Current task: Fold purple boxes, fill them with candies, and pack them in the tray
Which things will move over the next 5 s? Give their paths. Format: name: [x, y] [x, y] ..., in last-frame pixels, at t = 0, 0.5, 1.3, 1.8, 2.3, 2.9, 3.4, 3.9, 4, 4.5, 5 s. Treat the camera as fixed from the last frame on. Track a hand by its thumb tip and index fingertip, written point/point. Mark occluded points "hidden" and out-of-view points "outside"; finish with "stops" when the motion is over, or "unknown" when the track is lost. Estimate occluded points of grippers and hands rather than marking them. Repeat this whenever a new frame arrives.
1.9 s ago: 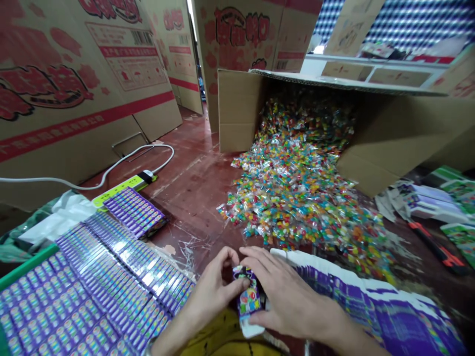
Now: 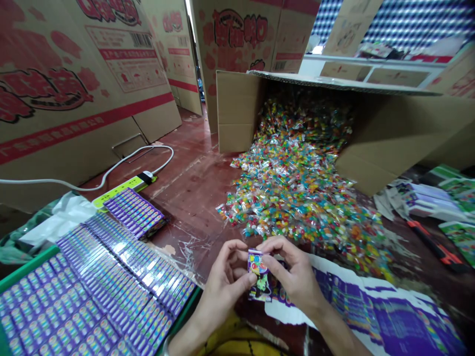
small purple candy box: [258, 273] [257, 275] [209, 244] [153, 231] [157, 228] stops
small purple candy box: hidden hidden hidden [271, 278] [271, 278] [268, 297] [259, 304] [252, 280] [253, 278] [257, 281] [255, 284]
left hand: [259, 274]/[247, 251] [254, 280]/[251, 248] [205, 253]/[203, 249] [154, 232]/[151, 227] [267, 294]/[252, 258] [266, 295]/[269, 289] [266, 317]/[280, 292] [252, 270]/[255, 270] [251, 268]/[251, 269] [249, 273]/[250, 257] [251, 276]/[241, 263]
right hand: [265, 256]/[265, 254] [258, 251]/[263, 259] [247, 282]/[246, 234] [274, 271]/[270, 241] [287, 249]/[282, 252] [285, 260]/[283, 265] [279, 309]/[269, 300] [261, 274]/[258, 271] [261, 268]/[259, 281] [264, 266]/[261, 259] [256, 267]/[264, 269]

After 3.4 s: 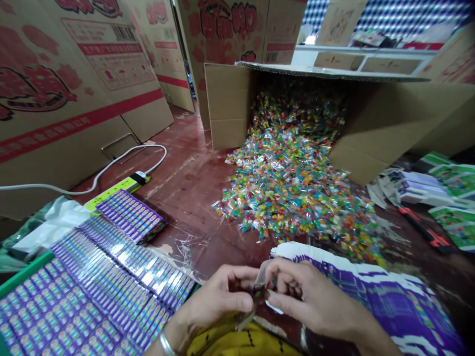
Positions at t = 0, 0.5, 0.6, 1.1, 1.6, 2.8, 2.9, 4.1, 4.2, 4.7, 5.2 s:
small purple candy box: [255, 296] [248, 274] [249, 272] [253, 274] [250, 277] [244, 283] [234, 277] [251, 250] [251, 250] [255, 269] [252, 266]
left hand: [260, 308]/[274, 284] [248, 264]/[251, 264] [246, 262]/[247, 263] [245, 267]/[245, 252] [246, 270]/[237, 258] [238, 267]/[230, 264] [232, 269]/[224, 259] [250, 254]/[248, 241] [249, 255]/[241, 233] [254, 267]/[252, 250] [251, 266]/[242, 252]
right hand: [274, 299]/[264, 292] [256, 267]/[253, 265] [256, 262]/[255, 274] [259, 259]/[256, 253] [251, 261]/[259, 262] [249, 309]/[233, 253] [256, 257]/[246, 224] [259, 238]/[253, 228] [261, 241]/[258, 227] [260, 249]/[258, 256] [250, 251]/[256, 247]

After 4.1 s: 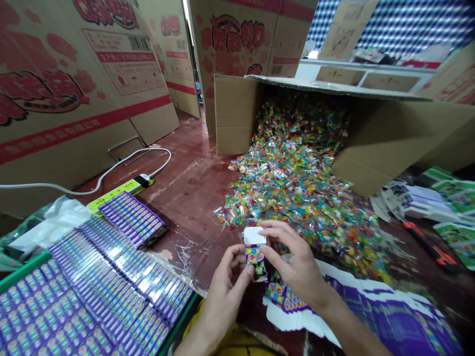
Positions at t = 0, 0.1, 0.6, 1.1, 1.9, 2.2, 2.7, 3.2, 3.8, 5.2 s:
small purple candy box: [255, 260] [255, 261] [258, 281] [256, 278] [245, 272] [195, 249] [155, 238] stops
left hand: [254, 265]/[252, 250] [253, 265]/[245, 242] [257, 278]/[255, 260] [254, 278]/[245, 262] [244, 269]/[237, 251] [190, 257]/[190, 253] [154, 238]/[151, 232] [277, 309]/[263, 270] [276, 305]/[263, 273] [273, 306]/[280, 297]
right hand: [264, 249]/[258, 238] [265, 252]/[262, 237] [265, 260]/[262, 267] [254, 261]/[260, 257] [252, 286]/[245, 251] [248, 281]/[244, 239] [279, 270]/[276, 244] [298, 254]/[292, 257] [284, 271]/[281, 265] [277, 323]/[270, 317]

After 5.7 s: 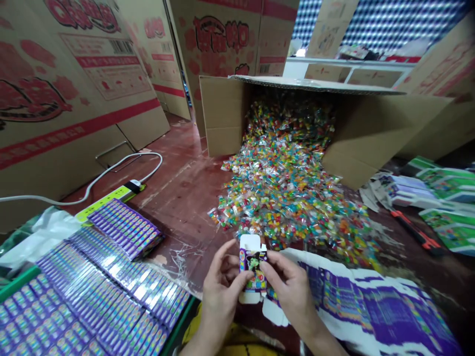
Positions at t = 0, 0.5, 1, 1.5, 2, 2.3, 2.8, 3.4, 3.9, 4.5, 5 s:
small purple candy box: [253, 271] [253, 282] [249, 288] [250, 289] [245, 284] [222, 262] [243, 264] [245, 272] [245, 277] [238, 274] [193, 253]
left hand: [250, 269]/[234, 242] [246, 279]/[247, 255] [245, 278]/[236, 264] [245, 284]/[241, 261] [238, 277]/[230, 272] [229, 270]/[222, 253] [243, 270]/[244, 254] [246, 275]/[241, 258] [245, 276]/[233, 258] [237, 273]/[233, 254] [191, 261]/[190, 257]
right hand: [263, 264]/[258, 260] [260, 268]/[254, 254] [253, 266]/[254, 266] [249, 259]/[256, 266] [254, 250]/[247, 243] [255, 220]/[253, 225] [249, 236]/[246, 239] [251, 258]/[247, 259] [243, 260]/[251, 258] [240, 293]/[238, 258] [238, 285]/[231, 242]

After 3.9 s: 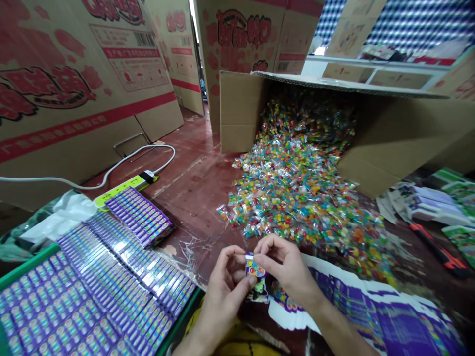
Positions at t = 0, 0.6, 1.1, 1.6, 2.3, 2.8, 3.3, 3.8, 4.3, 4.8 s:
small purple candy box: [256, 276] [250, 272] [205, 246] [165, 238] stops
small purple candy box: [279, 286] [279, 286] [279, 286] [279, 286] [282, 283] [283, 302] [265, 286] [257, 279] [260, 276] [258, 281]
left hand: [256, 274]/[244, 255] [248, 271]/[244, 251] [202, 254]/[200, 250] [165, 237]/[156, 234] [282, 306]/[268, 279] [287, 304]/[278, 295] [272, 300]/[282, 269] [258, 269]/[257, 270] [252, 271]/[254, 251] [252, 272]/[246, 260]
right hand: [256, 258]/[263, 258] [250, 291]/[249, 256] [247, 282]/[243, 240] [297, 259]/[296, 235] [293, 260]/[288, 257] [297, 265]/[300, 274] [283, 292]/[272, 275] [265, 278]/[265, 279] [266, 266]/[265, 250] [261, 265]/[266, 267]

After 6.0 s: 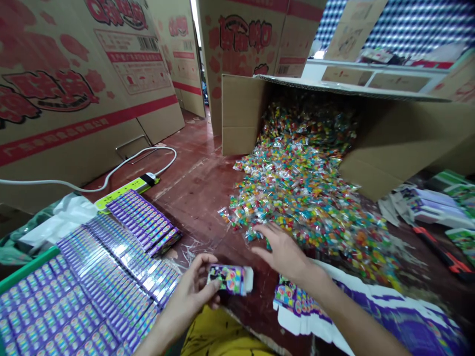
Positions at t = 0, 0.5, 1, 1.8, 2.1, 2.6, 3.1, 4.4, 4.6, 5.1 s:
small purple candy box: [227, 280] [226, 255] [229, 253] [247, 261] [257, 279] [256, 276] [253, 275] [236, 276] [182, 253] [167, 245]
left hand: [224, 277]/[217, 266] [227, 261]/[225, 253] [231, 254]/[229, 249] [245, 267]/[235, 243] [257, 282]/[253, 265] [251, 277]/[244, 254] [250, 275]/[248, 250] [234, 273]/[228, 256] [185, 260]/[185, 258] [168, 249]/[168, 244]
right hand: [256, 252]/[251, 233] [253, 235]/[253, 227] [257, 227]/[253, 228] [261, 252]/[253, 238] [262, 259]/[260, 268] [256, 258]/[258, 254] [255, 276]/[256, 261] [251, 297]/[244, 249] [265, 274]/[263, 239] [301, 266]/[296, 245]

